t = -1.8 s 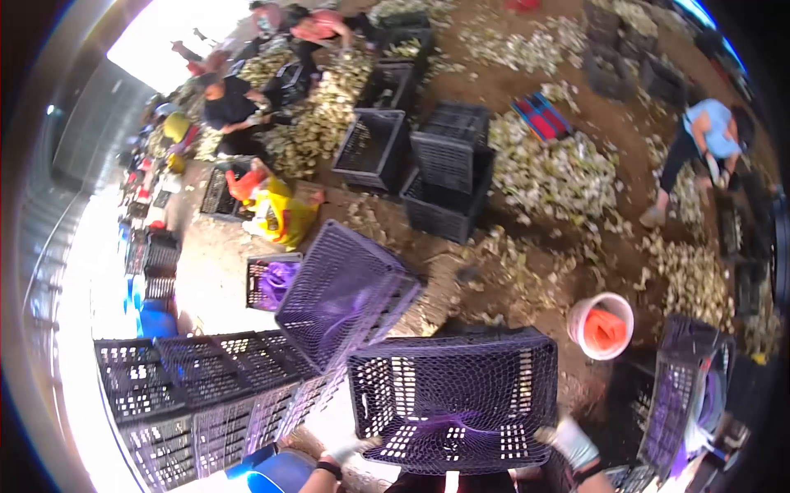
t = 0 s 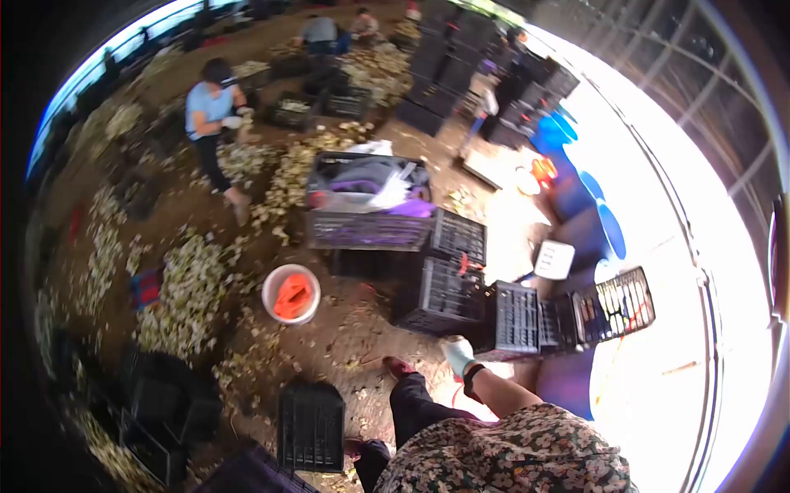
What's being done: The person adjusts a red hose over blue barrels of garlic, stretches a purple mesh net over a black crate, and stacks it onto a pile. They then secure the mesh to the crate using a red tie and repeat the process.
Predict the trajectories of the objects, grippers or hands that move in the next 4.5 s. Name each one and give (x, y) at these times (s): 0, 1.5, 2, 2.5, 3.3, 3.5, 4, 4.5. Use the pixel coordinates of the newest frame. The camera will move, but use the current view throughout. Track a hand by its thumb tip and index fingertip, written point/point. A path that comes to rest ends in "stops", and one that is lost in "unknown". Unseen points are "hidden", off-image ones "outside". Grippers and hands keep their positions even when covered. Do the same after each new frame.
black plastic crate: (611, 306) hidden (618, 304) (506, 345) (327, 428) (297, 437) stops
purple mesh net: hidden hidden hidden hidden (420, 204) (418, 196) (425, 176) (379, 180)

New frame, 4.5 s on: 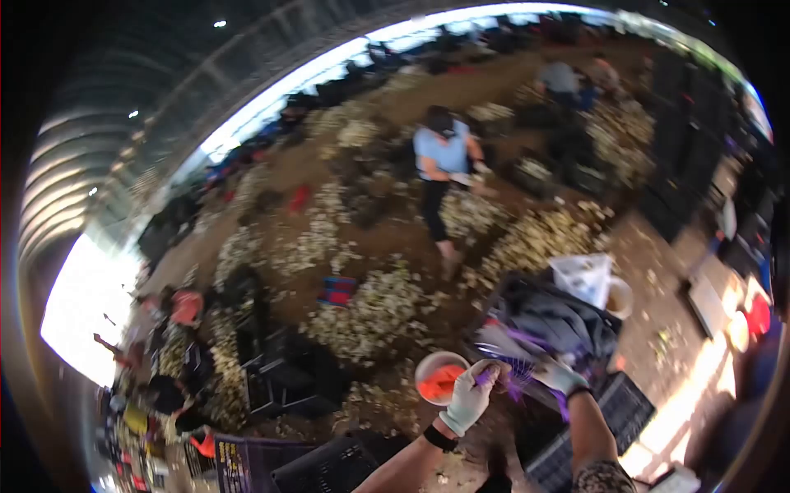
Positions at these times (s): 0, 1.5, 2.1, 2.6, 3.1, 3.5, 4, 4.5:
purple mesh net: (516, 372) (178, 460) (199, 464) (189, 467) (136, 486) outside outside outside
purple mesh strip: hidden outside (481, 419) stops
left hand: (493, 369)/(500, 368) (118, 433)/(119, 422) (179, 465)/(187, 458) (198, 468)/(195, 461) outside/(129, 490) outside/(161, 481) outside outside
right hand: (536, 381)/(529, 371) (242, 470)/(246, 466) (588, 316)/(594, 309) (218, 482)/(201, 449) (113, 433)/(106, 412) (152, 480)/(156, 479) (145, 481)/(150, 479) (201, 479)/(201, 476)

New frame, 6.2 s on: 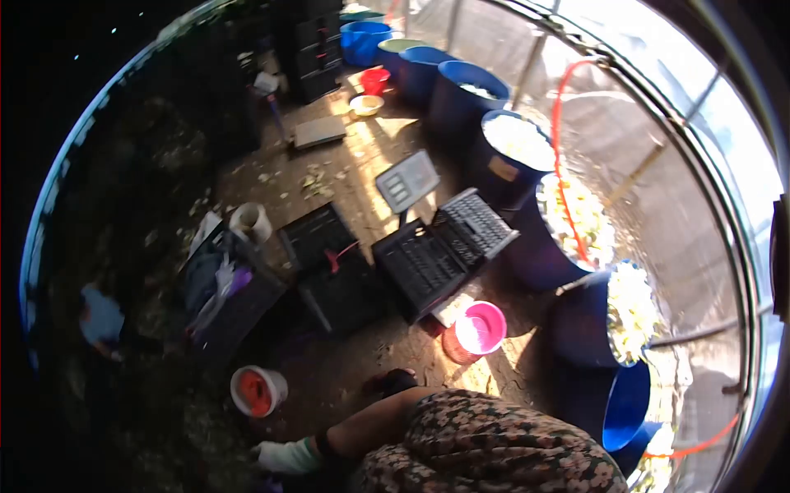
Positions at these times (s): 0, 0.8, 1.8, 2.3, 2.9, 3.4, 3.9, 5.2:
purple mesh net: hidden outside outside outside outside outside outside (366, 481)
right hand: (270, 473)/(266, 470) (206, 480)/(205, 476) (238, 463)/(247, 462) outside (240, 466)/(241, 464) (275, 444)/(278, 441) outside (318, 407)/(317, 401)

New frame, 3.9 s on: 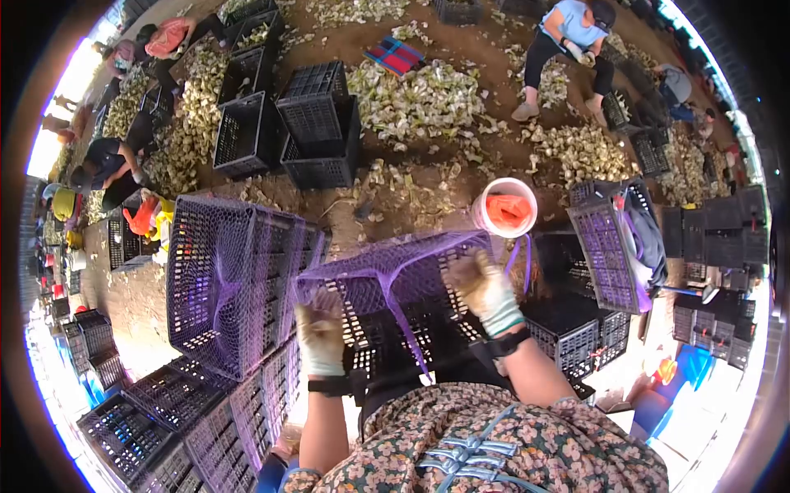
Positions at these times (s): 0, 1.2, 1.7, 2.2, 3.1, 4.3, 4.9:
black plastic crate: (397, 314) (397, 313) (390, 315) (391, 314) (395, 317) (460, 276) (459, 285)
purple mesh net: (389, 269) (409, 339) (412, 347) (404, 320) (405, 338) (472, 265) (474, 275)
left hand: (298, 308)/(316, 300) (314, 366)/(326, 356) (318, 380)/(327, 384) (314, 385)/(322, 383) (286, 316)/(304, 313) (465, 230)/(454, 230) (458, 202)/(456, 191)
right hand: (489, 252)/(477, 253) (524, 334)/(525, 329) (426, 361)/(435, 362) (469, 330)/(472, 317) (504, 318)/(489, 313) (489, 239)/(478, 240) (490, 237)/(485, 241)

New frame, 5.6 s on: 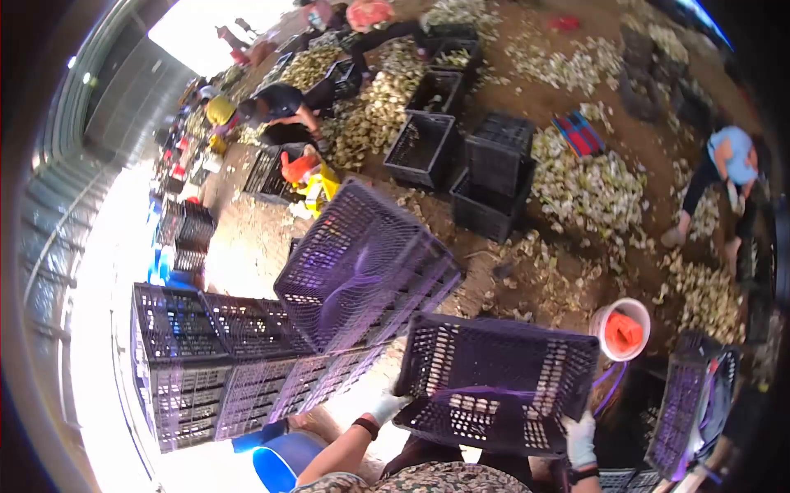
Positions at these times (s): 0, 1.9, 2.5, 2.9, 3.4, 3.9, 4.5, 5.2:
left hand: (413, 399)/(409, 378) outside outside outside outside outside unknown
right hand: (565, 420)/(576, 399) outside outside outside outside outside outside outside

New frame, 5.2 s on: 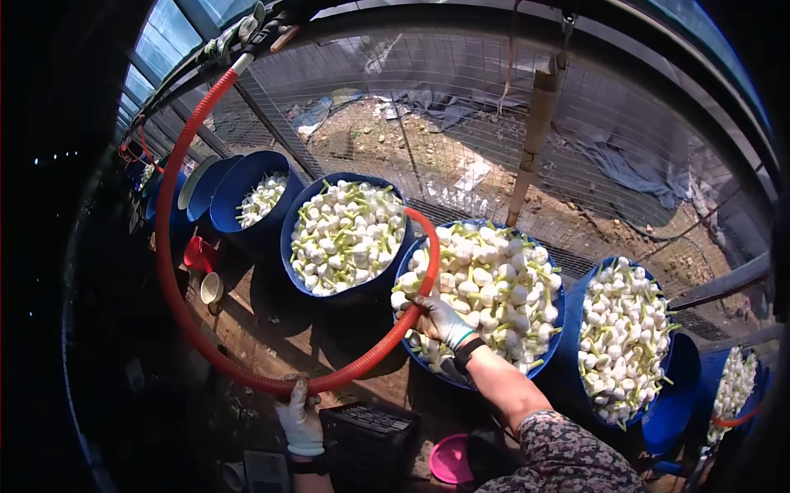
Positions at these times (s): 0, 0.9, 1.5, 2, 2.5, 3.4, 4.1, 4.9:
red hose: (247, 377) (264, 342) (291, 320) (296, 305) (268, 297) stops
left hand: (299, 383)/(291, 377) (299, 348)/(285, 336) (327, 415)/(303, 410) outside outside outside outside outside
right hand: (416, 296)/(409, 297) (391, 304)/(394, 302) (370, 289)/(373, 291) (376, 299)/(373, 312) outside/(494, 492) outside/(358, 488) outside outside

